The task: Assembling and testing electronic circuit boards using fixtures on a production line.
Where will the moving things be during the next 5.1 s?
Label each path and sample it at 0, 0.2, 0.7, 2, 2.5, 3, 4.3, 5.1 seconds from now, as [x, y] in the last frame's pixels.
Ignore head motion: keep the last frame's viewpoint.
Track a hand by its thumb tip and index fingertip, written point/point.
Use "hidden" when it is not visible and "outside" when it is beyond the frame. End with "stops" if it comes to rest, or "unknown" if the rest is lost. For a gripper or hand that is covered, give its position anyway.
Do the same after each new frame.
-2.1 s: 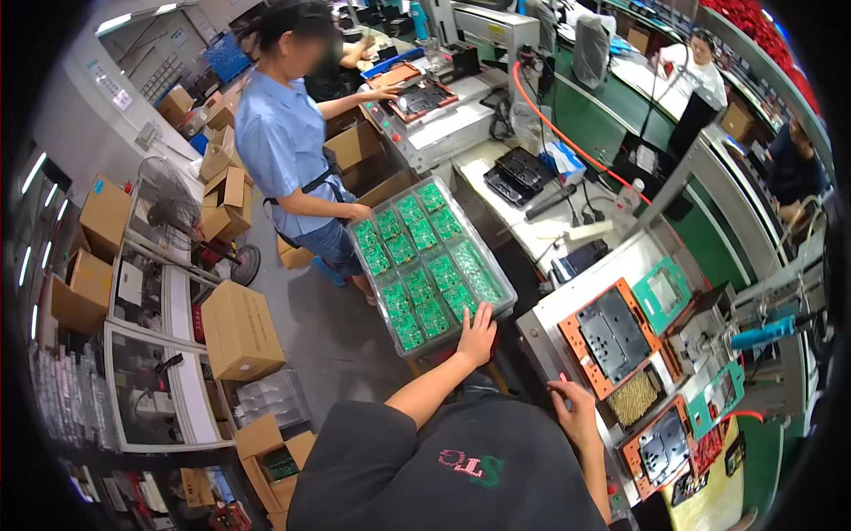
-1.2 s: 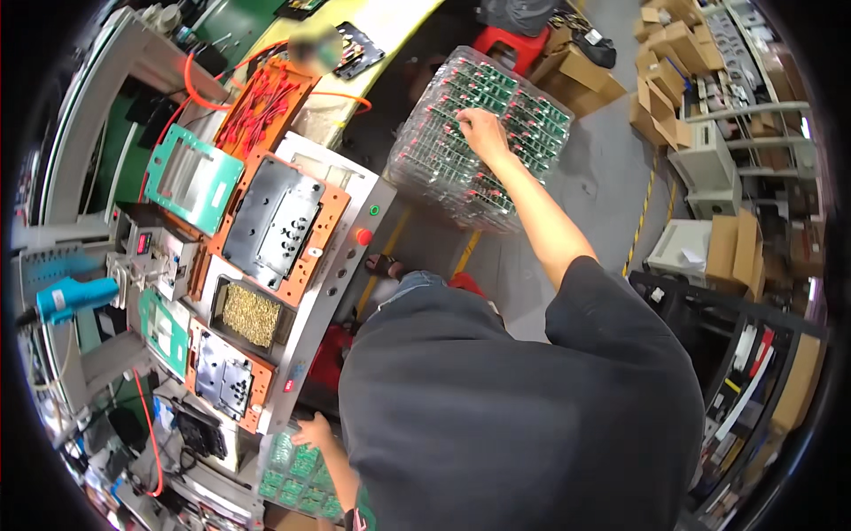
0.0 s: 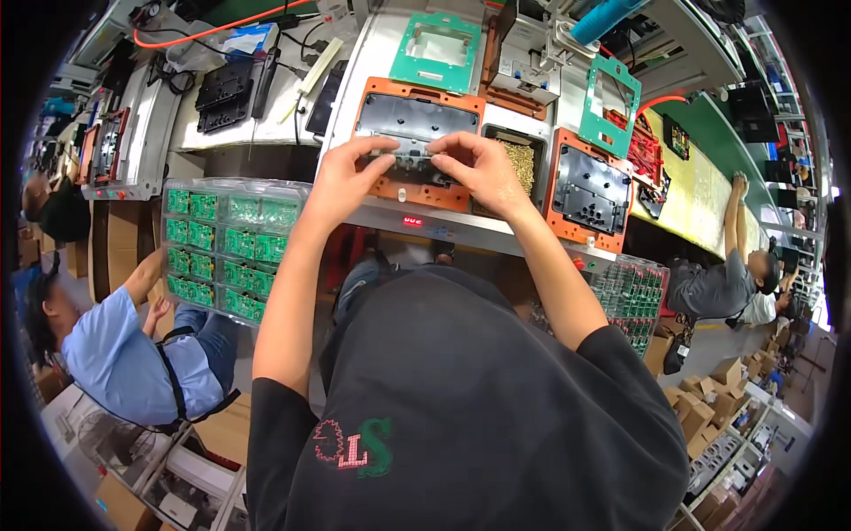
teal hinged fixture lid: [437, 53] [437, 53] [437, 53] [405, 144] [412, 145] stops
left hand: [389, 160]/[394, 149] [387, 166]/[393, 152] [387, 182]/[394, 164] [368, 191]/[354, 167] [373, 191]/[369, 178] [404, 198]/[393, 185] [404, 197]/[401, 171] [412, 196]/[410, 186]
right hand: [437, 158]/[434, 155] [434, 175]/[433, 154] [438, 181]/[437, 156] [429, 198]/[430, 171] [441, 183]/[439, 166] [418, 176]/[415, 158] [435, 181]/[433, 158] [444, 178]/[441, 161]

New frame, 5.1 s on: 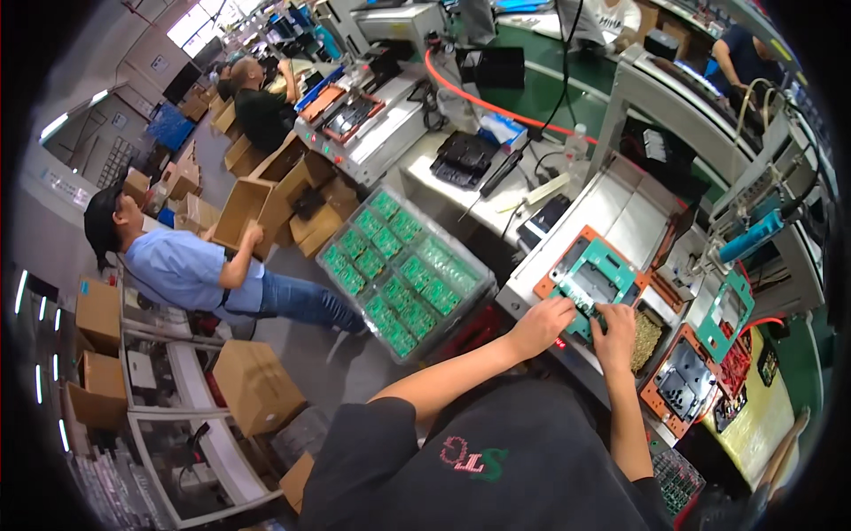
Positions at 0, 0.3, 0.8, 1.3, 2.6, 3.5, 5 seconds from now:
narrow green circuit board: [576, 303] [576, 299] [623, 252] stops
power board with yellow transformer: hidden hidden hidden [394, 225] [590, 284] [590, 282] [633, 236]
left hand: [569, 323]/[571, 315] [561, 315]/[569, 310] [446, 259]/[443, 250] [398, 231]/[392, 214] [577, 288]/[584, 276] [574, 294]/[579, 275] [485, 282]/[486, 254]
right hand: [595, 322]/[600, 309] [592, 318]/[597, 302] [575, 347]/[574, 340] [532, 343]/[532, 334] [592, 304]/[603, 284] [594, 301]/[604, 287] [662, 491]/[663, 490]

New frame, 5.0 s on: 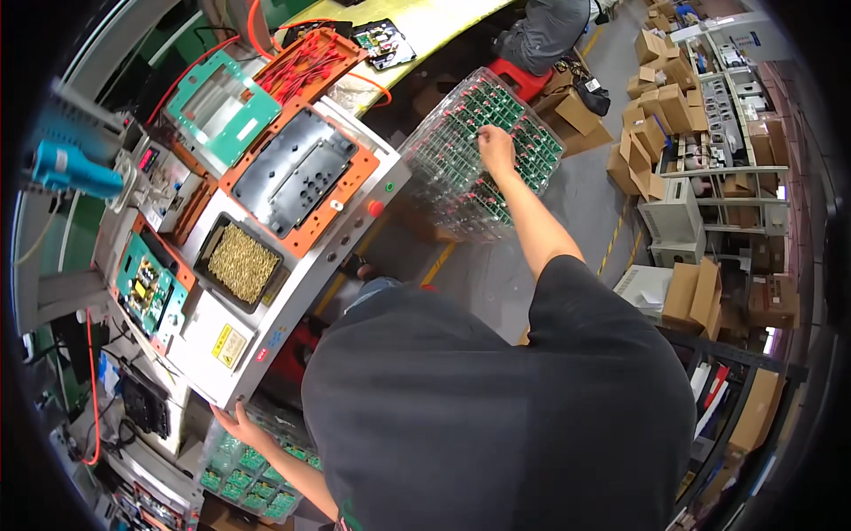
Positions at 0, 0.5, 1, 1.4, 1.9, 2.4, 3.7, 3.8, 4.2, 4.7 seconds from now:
narrow green circuit board: [484, 135] [456, 113] [305, 193] [307, 187] [315, 188] stops
teal hinged fixture lid: [222, 110] [222, 110] [222, 110] [222, 110] [222, 110] [260, 140] [295, 176] stops
power board with yellow transformer: hidden hidden hidden hidden hidden hidden hidden hidden [221, 480] [196, 476]
left hand: [235, 404]/[212, 402] [200, 436]/[187, 435] [300, 223]/[291, 202] [302, 210]/[292, 191] [311, 222]/[295, 197] [225, 201]/[270, 196] [281, 311]/[275, 303] [247, 364]/[248, 360] [225, 465]/[215, 474] [208, 491]/[203, 481]
right hand: [480, 133]/[480, 130] [453, 116]/[452, 110] [316, 170]/[308, 167] [327, 179]/[318, 162] [324, 172]/[313, 151] [302, 60]/[263, 83] [291, 294]/[280, 300] [279, 319]/[269, 324] [238, 400]/[234, 400] [236, 432]/[224, 432]

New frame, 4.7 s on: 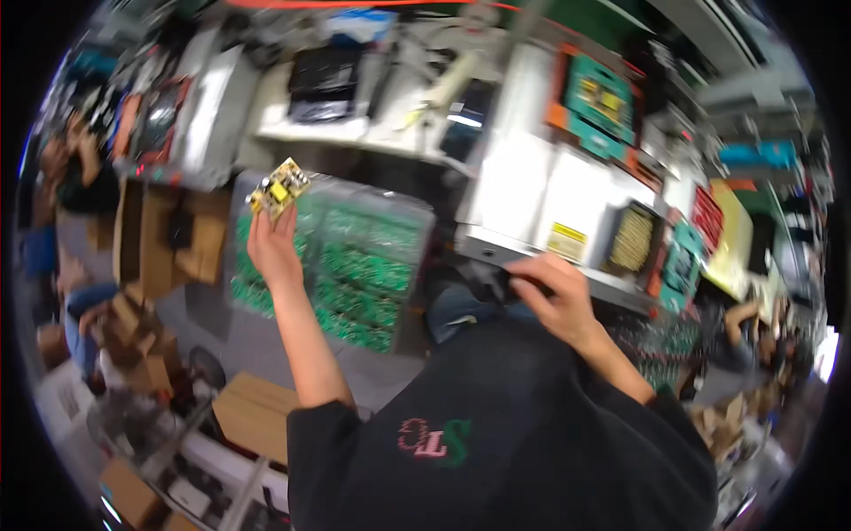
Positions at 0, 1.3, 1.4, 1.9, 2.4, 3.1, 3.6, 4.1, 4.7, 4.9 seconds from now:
power board with yellow transformer: [278, 189] [665, 246] [665, 247] [666, 244] [696, 184] stops
left hand: [260, 213]/[265, 198] [666, 259]/[669, 251] [666, 260]/[668, 252] [668, 258]/[672, 248] [612, 288]/[600, 293] [451, 246]/[434, 235] [451, 252]/[456, 226] [455, 250]/[452, 220] [467, 243]/[466, 224] [474, 245]/[478, 224]
right hand: [516, 283]/[511, 268] [676, 264]/[683, 248] [676, 264]/[683, 248] [679, 265]/[687, 247] [683, 309]/[689, 298] [618, 341]/[622, 342] [563, 350]/[566, 356] [534, 355]/[545, 361] [517, 335]/[525, 338] [516, 340]/[526, 344]

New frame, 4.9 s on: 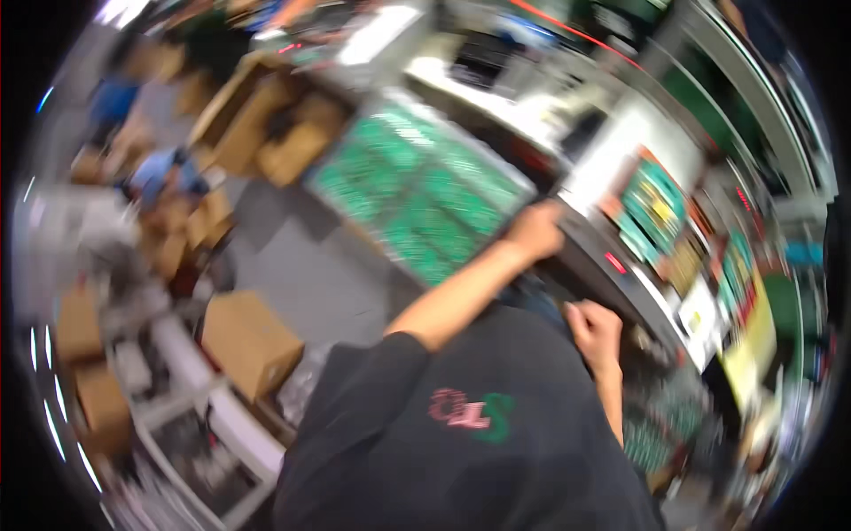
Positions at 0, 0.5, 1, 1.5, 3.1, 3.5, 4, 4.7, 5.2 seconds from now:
narrow green circuit board: [642, 223] [642, 223] [642, 223] [642, 223] [642, 257] [635, 270] [648, 267] [697, 301] [695, 321]
teal hinged fixture lid: [653, 210] [653, 210] [644, 209] [694, 148] [679, 152] stops
power board with yellow transformer: [658, 206] [658, 206] [658, 206] [658, 206] [663, 245] [656, 258] [667, 258] [716, 286] [716, 309]
black plastic panel: [655, 208] [655, 208] [655, 208] [655, 208] [666, 246] [659, 257] [670, 257] [718, 273] [716, 294]
short red wire: hidden hidden hidden hidden hidden [737, 280] [783, 284] [750, 332] [741, 320]
left hand: [555, 226]/[563, 212] [544, 218]/[547, 201] [621, 245]/[632, 230] [708, 127]/[721, 112] [671, 259]/[670, 240] [664, 273]/[660, 242] [682, 274]/[677, 249] [722, 313]/[726, 276] [718, 329]/[727, 306]
right hand: [569, 308]/[575, 318] [588, 333]/[589, 338] [643, 326]/[641, 332] [668, 199]/[667, 187] [732, 282]/[736, 282] [734, 280]/[734, 284] [779, 288]/[788, 281] [748, 336]/[753, 330] [740, 322]/[743, 317]

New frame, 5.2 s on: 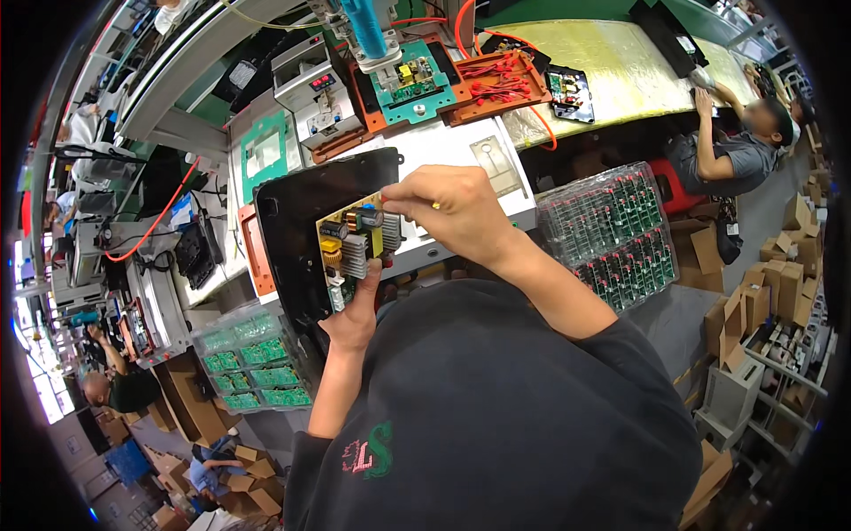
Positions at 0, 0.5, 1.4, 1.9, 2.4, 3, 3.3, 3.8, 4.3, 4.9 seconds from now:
narrow green circuit board: [348, 287] [449, 235] hidden hidden hidden hidden hidden hidden hidden hidden
power board with yellow transformer: [359, 239] [466, 209] hidden hidden hidden hidden hidden hidden hidden hidden
black plastic panel: [330, 243] [465, 208] hidden hidden hidden hidden hidden hidden hidden hidden
short red wire: [391, 200] [519, 219] hidden hidden hidden hidden hidden hidden hidden hidden
black plastic panel: [197, 252] [197, 252] [197, 252] [194, 252] [183, 246] [285, 229] stops
narrow green circuit board: hidden hidden hidden hidden hidden hidden [618, 213] [624, 176] [314, 282] [289, 254]
left hand: [375, 257]/[342, 238] [453, 221]/[451, 210] [237, 270]/[234, 263] [203, 269]/[195, 254] [196, 275]/[185, 258] [286, 271]/[290, 237] [273, 259]/[282, 241] [283, 257]/[282, 237] [291, 285]/[299, 274] [280, 269]/[277, 258]
right hand: [390, 206]/[389, 196] [527, 216]/[511, 200] [564, 137]/[549, 141] [344, 218]/[362, 231] [328, 228]/[331, 231] [514, 241]/[504, 239] [617, 212]/[615, 209] [636, 174]/[639, 159] [326, 270]/[322, 267] [312, 256]/[302, 249]

